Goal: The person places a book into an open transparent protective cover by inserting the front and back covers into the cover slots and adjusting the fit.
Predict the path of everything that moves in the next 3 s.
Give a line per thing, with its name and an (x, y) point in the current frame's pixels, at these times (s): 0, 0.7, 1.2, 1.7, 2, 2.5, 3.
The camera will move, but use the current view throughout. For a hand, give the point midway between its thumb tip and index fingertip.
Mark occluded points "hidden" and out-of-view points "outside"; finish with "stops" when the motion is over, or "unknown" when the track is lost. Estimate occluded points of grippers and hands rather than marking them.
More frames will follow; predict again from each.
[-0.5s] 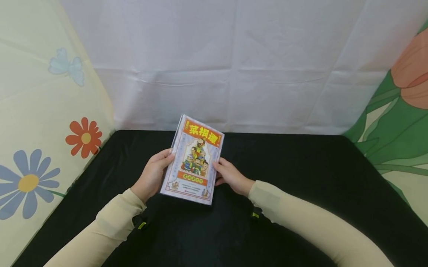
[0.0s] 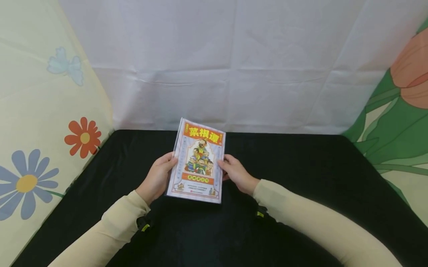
illustrated book in clear plastic cover: (198, 161) (205, 164) (210, 167) (214, 165) (216, 168) (218, 168) hidden
left hand: (189, 155) (195, 163) (199, 166) (202, 167) (203, 169) (205, 169) unknown
right hand: (227, 159) (234, 158) (239, 158) (242, 156) (244, 158) (246, 161) unknown

